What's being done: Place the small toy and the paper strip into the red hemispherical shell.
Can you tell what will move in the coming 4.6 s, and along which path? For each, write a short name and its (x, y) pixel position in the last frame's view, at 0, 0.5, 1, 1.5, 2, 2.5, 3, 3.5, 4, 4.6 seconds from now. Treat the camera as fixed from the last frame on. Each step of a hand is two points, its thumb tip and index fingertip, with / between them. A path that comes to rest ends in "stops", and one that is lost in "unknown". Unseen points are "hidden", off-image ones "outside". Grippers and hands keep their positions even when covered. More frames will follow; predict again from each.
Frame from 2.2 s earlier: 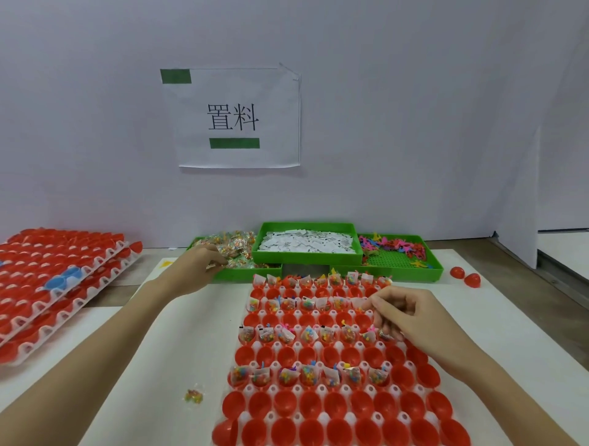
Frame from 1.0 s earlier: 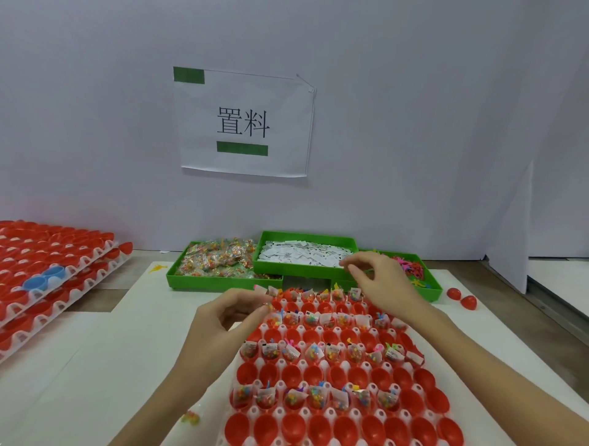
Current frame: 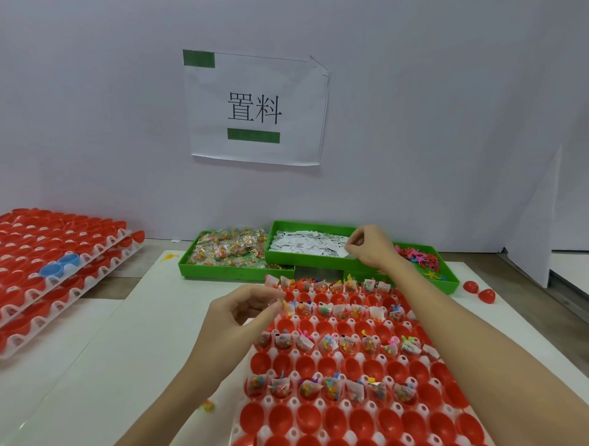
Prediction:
clear packet of colorful pieces: (287, 306) (302, 312) (316, 326) (300, 317) (298, 310) (295, 307) (298, 314) (325, 330) (392, 352) (434, 387)
white folded paper strip: (349, 248) (331, 288) (316, 320) (301, 311) (297, 305) (293, 303) (300, 309) (324, 326) (393, 352) (438, 393)
small yellow plastic toy: hidden hidden hidden hidden hidden hidden (356, 272) (331, 314) (390, 338) (432, 375)
left hand: (279, 307)/(283, 297) (299, 317)/(297, 306) (314, 329)/(309, 319) (299, 319)/(302, 308) (293, 313)/(295, 303) (289, 311)/(292, 300) (297, 312)/(299, 301) (319, 330)/(320, 314) (399, 352)/(387, 342) (437, 389)/(422, 376)
right hand: (348, 246)/(348, 246) (340, 283)/(334, 280) (323, 311)/(313, 308) (387, 256)/(378, 255) (377, 271)/(379, 268) (383, 268)/(384, 267) (363, 274)/(360, 265) (337, 324)/(334, 312) (396, 347)/(389, 335) (436, 388)/(433, 378)

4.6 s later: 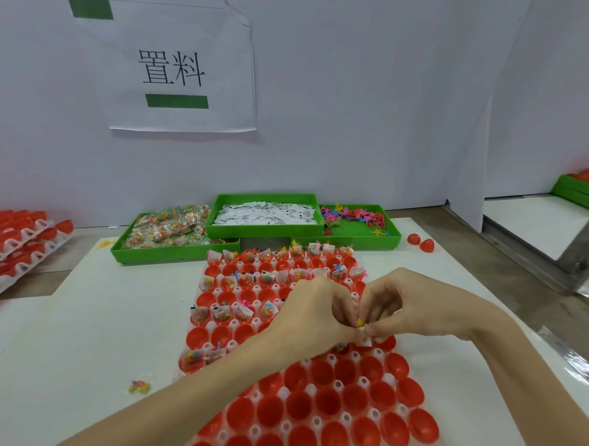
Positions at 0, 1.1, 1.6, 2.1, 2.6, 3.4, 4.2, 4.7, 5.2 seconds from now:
clear packet of colorful pieces: hidden hidden hidden hidden hidden hidden (217, 272) (203, 280) (203, 280)
right hand: (364, 335)/(361, 327) (370, 339)/(358, 335) (369, 333)/(364, 337) (357, 286)/(358, 295) (340, 260)/(330, 273) (346, 258)/(335, 270) (304, 215)/(293, 209) (276, 221)/(282, 220) (288, 216)/(286, 216)

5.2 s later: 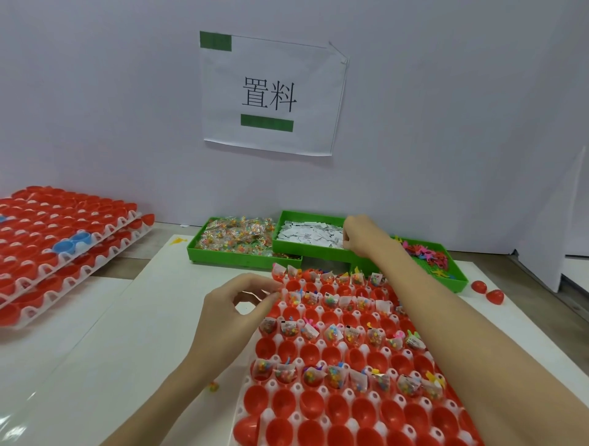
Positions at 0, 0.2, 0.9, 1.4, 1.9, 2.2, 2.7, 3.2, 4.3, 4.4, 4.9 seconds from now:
clear packet of colorful pieces: (281, 293) (274, 286) (302, 301) (329, 324) (334, 329) (333, 332) (318, 320) (315, 322) (343, 343) (346, 350) (352, 352)
white folded paper strip: hidden (349, 239) (362, 276) (340, 309) (335, 321) (333, 326) (316, 316) (312, 317) (344, 340) (348, 346) (352, 348)
small pink plastic toy: hidden hidden hidden hidden hidden hidden (439, 255) (426, 260) (349, 334) (347, 336) (361, 343)
left hand: (276, 296)/(280, 288) (268, 287)/(272, 278) (298, 306)/(296, 287) (320, 328)/(325, 317) (321, 332)/(328, 312) (321, 331)/(329, 313) (310, 323)/(318, 308) (310, 323)/(315, 309) (335, 346)/(340, 332) (337, 348)/(344, 336) (351, 356)/(352, 336)
right hand: (351, 242)/(352, 242) (350, 242)/(357, 250) (368, 280)/(362, 265) (348, 309)/(345, 305) (342, 323)/(337, 320) (359, 294)/(349, 296) (444, 262)/(436, 248) (433, 266)/(432, 264) (355, 333)/(352, 329) (349, 339)/(346, 335) (362, 354)/(359, 347)

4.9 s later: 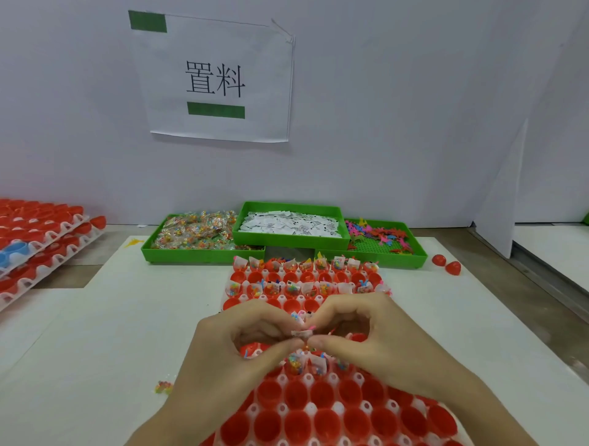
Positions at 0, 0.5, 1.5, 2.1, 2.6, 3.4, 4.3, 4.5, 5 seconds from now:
clear packet of colorful pieces: (302, 338) (408, 346) hidden hidden (413, 363) stops
white folded paper strip: (302, 334) (408, 341) hidden hidden (412, 360) stops
small pink plastic toy: (310, 328) (417, 339) hidden hidden (419, 354) stops
clear packet of colorful pieces: hidden hidden hidden hidden hidden hidden (186, 245) (196, 230) (247, 286)
left hand: (300, 343)/(300, 323) (395, 340)/(399, 334) (408, 352)/(415, 356) (409, 355)/(403, 351) (349, 273)/(355, 273) (206, 242)/(206, 249) (192, 251)/(196, 249) (200, 234)/(199, 231) (248, 291)/(244, 287)
right hand: (312, 339)/(310, 332) (413, 351)/(412, 341) (423, 362)/(416, 358) (419, 367)/(409, 353) (400, 293)/(401, 313) (371, 285)/(366, 304) (375, 284)/(371, 300) (379, 282)/(375, 300) (330, 231)/(320, 226)

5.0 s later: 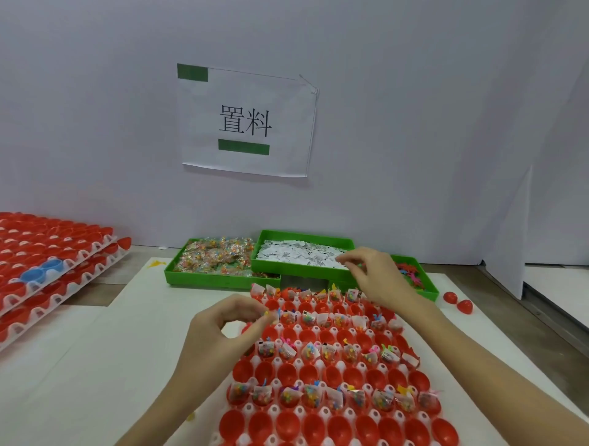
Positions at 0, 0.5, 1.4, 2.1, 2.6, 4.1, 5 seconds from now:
clear packet of colorful pieces: (271, 315) (262, 316) (289, 341) (284, 342) (274, 328) (292, 347) (276, 379)
white folded paper strip: hidden (326, 262) (291, 345) (280, 339) (268, 326) hidden (269, 381)
small red plastic toy: hidden hidden hidden hidden (408, 279) (294, 342) (279, 367)
left hand: (271, 320)/(267, 316) (260, 320)/(255, 314) (286, 349)/(287, 331) (280, 348)/(283, 331) (272, 336)/(272, 321) (288, 355)/(288, 340) outside
right hand: (345, 264)/(336, 258) (326, 262)/(328, 262) (296, 345)/(292, 342) (401, 272)/(393, 272) (406, 287)/(411, 285) (297, 355)/(292, 344) (274, 384)/(280, 374)

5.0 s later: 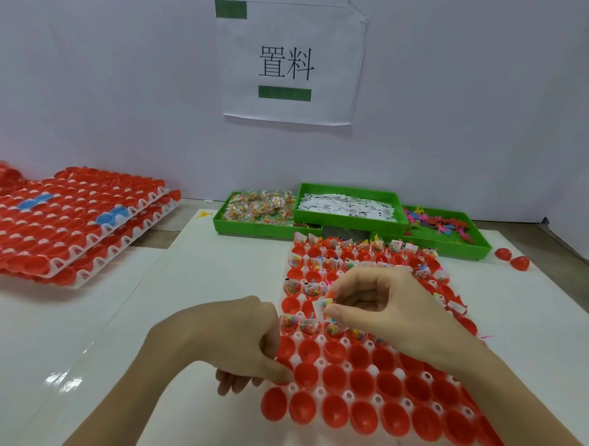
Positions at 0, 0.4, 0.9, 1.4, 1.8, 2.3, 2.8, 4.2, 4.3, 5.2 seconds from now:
clear packet of colorful pieces: (328, 307) (297, 348) (279, 357) (284, 363) (284, 366) (281, 373) (281, 370) stops
white folded paper strip: (321, 309) (290, 348) (278, 355) (284, 362) (282, 363) stops
small red plastic toy: (330, 298) (298, 334) (278, 345) hidden hidden hidden hidden hidden hidden hidden
left hand: (287, 368)/(251, 377) (279, 349)/(260, 360) (280, 360)/(279, 341) (277, 364)/(282, 351) (278, 369)/(283, 359) (279, 366)/(283, 363) (283, 364)/(276, 356) (279, 222)/(284, 220) (276, 218)/(280, 219) (282, 251)/(283, 247)
right hand: (327, 312)/(331, 304) (297, 348)/(294, 331) (277, 367)/(284, 356) (284, 366)/(283, 358) (287, 367)/(295, 362) (285, 353)/(280, 354) (295, 324)/(294, 332) (433, 240)/(421, 240) (432, 241)/(421, 241) (354, 213)/(354, 210)

